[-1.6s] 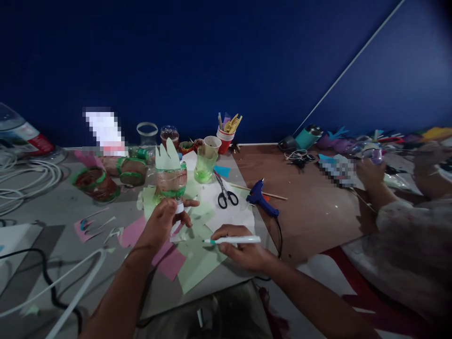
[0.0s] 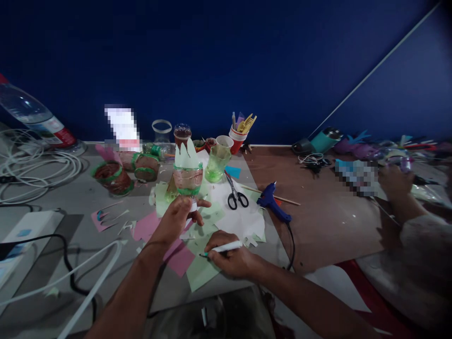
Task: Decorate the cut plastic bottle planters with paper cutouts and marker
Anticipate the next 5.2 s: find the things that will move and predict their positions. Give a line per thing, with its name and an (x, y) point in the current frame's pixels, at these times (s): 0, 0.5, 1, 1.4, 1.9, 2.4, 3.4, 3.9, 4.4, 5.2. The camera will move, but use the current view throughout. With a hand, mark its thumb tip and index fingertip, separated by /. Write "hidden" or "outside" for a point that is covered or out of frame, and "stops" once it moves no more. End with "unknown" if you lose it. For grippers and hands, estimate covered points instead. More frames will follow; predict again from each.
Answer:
cut bottle planter with pale green paper leaves: (188, 177) (189, 177) (184, 174) (174, 172) (171, 171) (166, 170) (167, 171) (168, 172) (169, 172) (163, 172)
white marker with teal tip: (223, 248) (223, 247) (235, 243) (241, 228) (217, 238) stops
white marker with lime green tip: hidden hidden hidden (192, 214) (192, 214) (188, 219) (227, 250) (223, 253) (223, 251) (231, 241)
left hand: (191, 197)/(196, 206) (193, 197)/(196, 207) (188, 195)/(194, 206) (182, 193)/(188, 202) (181, 192)/(187, 199) (177, 191)/(184, 196) (179, 189)/(185, 196) (180, 190)/(187, 198) (181, 190)/(187, 197) (175, 190)/(181, 194)
right hand: (210, 251)/(206, 256) (210, 251)/(205, 254) (221, 244)/(212, 241) (237, 222)/(227, 210) (235, 213)/(223, 201) (196, 212)/(196, 212) (214, 254)/(207, 258) (212, 255)/(206, 260) (212, 254)/(206, 259) (222, 246)/(210, 240)

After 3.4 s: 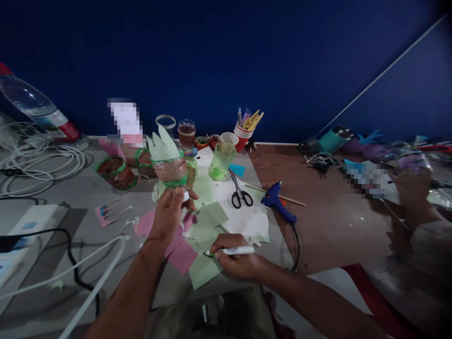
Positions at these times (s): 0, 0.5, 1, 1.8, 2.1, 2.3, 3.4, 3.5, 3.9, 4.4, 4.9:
cut bottle planter with pale green paper leaves: (170, 168) (171, 168) (172, 168) (166, 169) (166, 168) (168, 170) (158, 166) (156, 166) (126, 167) (111, 167) (164, 168)
white marker with lime green tip: (232, 251) (227, 253) (227, 252) (237, 242) (251, 240) (252, 224) (218, 237) (211, 237) (192, 228) (190, 232) (226, 209)
left hand: (183, 187)/(189, 194) (184, 188)/(190, 196) (185, 188)/(191, 195) (178, 187)/(184, 191) (180, 188)/(187, 193) (182, 188)/(188, 194) (174, 185)/(180, 189) (174, 185)/(181, 191) (158, 184)/(166, 190) (130, 184)/(156, 186) (179, 188)/(186, 195)
right hand: (217, 253)/(210, 257) (214, 254)/(208, 259) (215, 253)/(208, 258) (226, 246)/(213, 239) (241, 236)/(228, 225) (237, 216)/(232, 200) (212, 231)/(203, 219) (206, 230)/(195, 219) (193, 224)/(181, 217) (188, 226)/(181, 220) (219, 206)/(213, 197)

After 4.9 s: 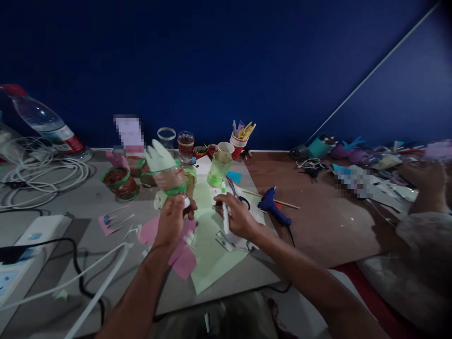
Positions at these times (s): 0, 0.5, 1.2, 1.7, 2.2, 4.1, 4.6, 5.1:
cut bottle planter with pale green paper leaves: (169, 176) (212, 189) (211, 190) (216, 193) (221, 199) stops
white marker with lime green tip: (225, 211) (244, 203) (249, 201) (250, 200) (251, 205) hidden hidden (229, 212)
black smartphone: (130, 135) (130, 135) (130, 135) (130, 135) (130, 135) (130, 135) (125, 136) (111, 101)
left hand: (182, 194)/(188, 201) (209, 208)/(206, 204) (203, 207)/(194, 200) (203, 206)/(198, 202) (202, 208)/(206, 207) unknown
right hand: (218, 211)/(212, 202) (232, 201)/(233, 190) (239, 198)/(241, 189) (239, 198)/(241, 188) (241, 202)/(241, 194) unknown

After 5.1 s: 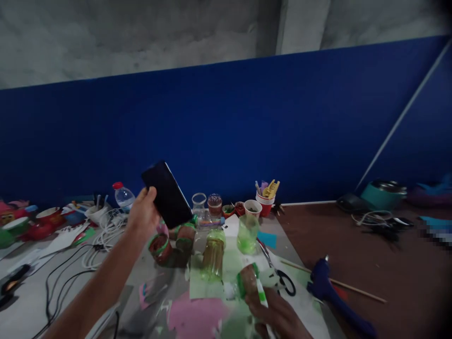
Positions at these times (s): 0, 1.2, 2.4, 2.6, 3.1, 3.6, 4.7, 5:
white marker with lime green tip: (263, 301) (283, 324) (267, 328) (278, 329) outside outside outside outside
black smartphone: (167, 195) (239, 293) (234, 293) (234, 292) (233, 292) (231, 290) (234, 294) (233, 294)
left hand: (158, 188)/(159, 189) (225, 269)/(223, 255) (209, 263)/(228, 254) (208, 263)/(224, 255) (206, 264)/(221, 252) (205, 264)/(221, 252) (209, 264)/(228, 257) (207, 265)/(226, 257)
right hand: (266, 322)/(258, 302) (269, 318)/(264, 292) (256, 329)/(249, 299) (262, 325)/(259, 297) outside/(241, 312) outside/(240, 329) outside/(232, 315) outside/(234, 321)

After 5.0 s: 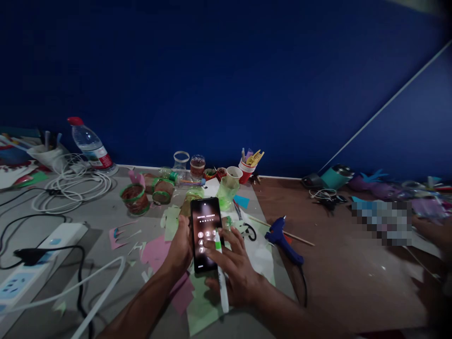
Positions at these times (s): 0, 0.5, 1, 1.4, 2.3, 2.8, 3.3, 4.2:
white marker with lime green tip: (221, 274) (223, 280) (215, 267) (232, 270) (236, 256) (242, 264) (243, 265) (244, 268)
black smartphone: (207, 235) (204, 233) (208, 236) (204, 232) (195, 222) (198, 225) (189, 235) (136, 233)
left hand: (184, 213)/(204, 208) (180, 210)/(197, 203) (187, 214)/(206, 208) (180, 211)/(196, 203) (163, 212)/(180, 201) (165, 214)/(186, 202) (156, 211)/(169, 211) (113, 220)/(116, 219)
right hand: (210, 280)/(206, 253) (213, 284)/(208, 260) (206, 275)/(202, 248) (220, 272)/(216, 248) (228, 253)/(226, 238) (231, 250)/(227, 244) (228, 246)/(225, 245) (231, 254)/(227, 246)

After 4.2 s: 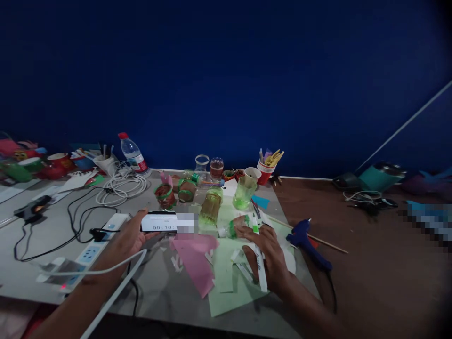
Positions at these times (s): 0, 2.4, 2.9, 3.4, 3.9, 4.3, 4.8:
cut bottle planter with pale green paper leaves: (240, 227) (240, 227) (240, 227) (240, 227) (245, 224) (248, 223) (238, 203)
white marker with lime green tip: (260, 259) (263, 251) (263, 251) (268, 254) (287, 238) (288, 235) (293, 234)
black smartphone: (167, 223) hidden (164, 210) stops
right hand: (247, 247)/(243, 237) (251, 240)/(245, 229) (252, 239)/(246, 227) (255, 239)/(248, 228) (276, 223)/(270, 217) (277, 222)/(271, 215) (281, 223)/(282, 212)

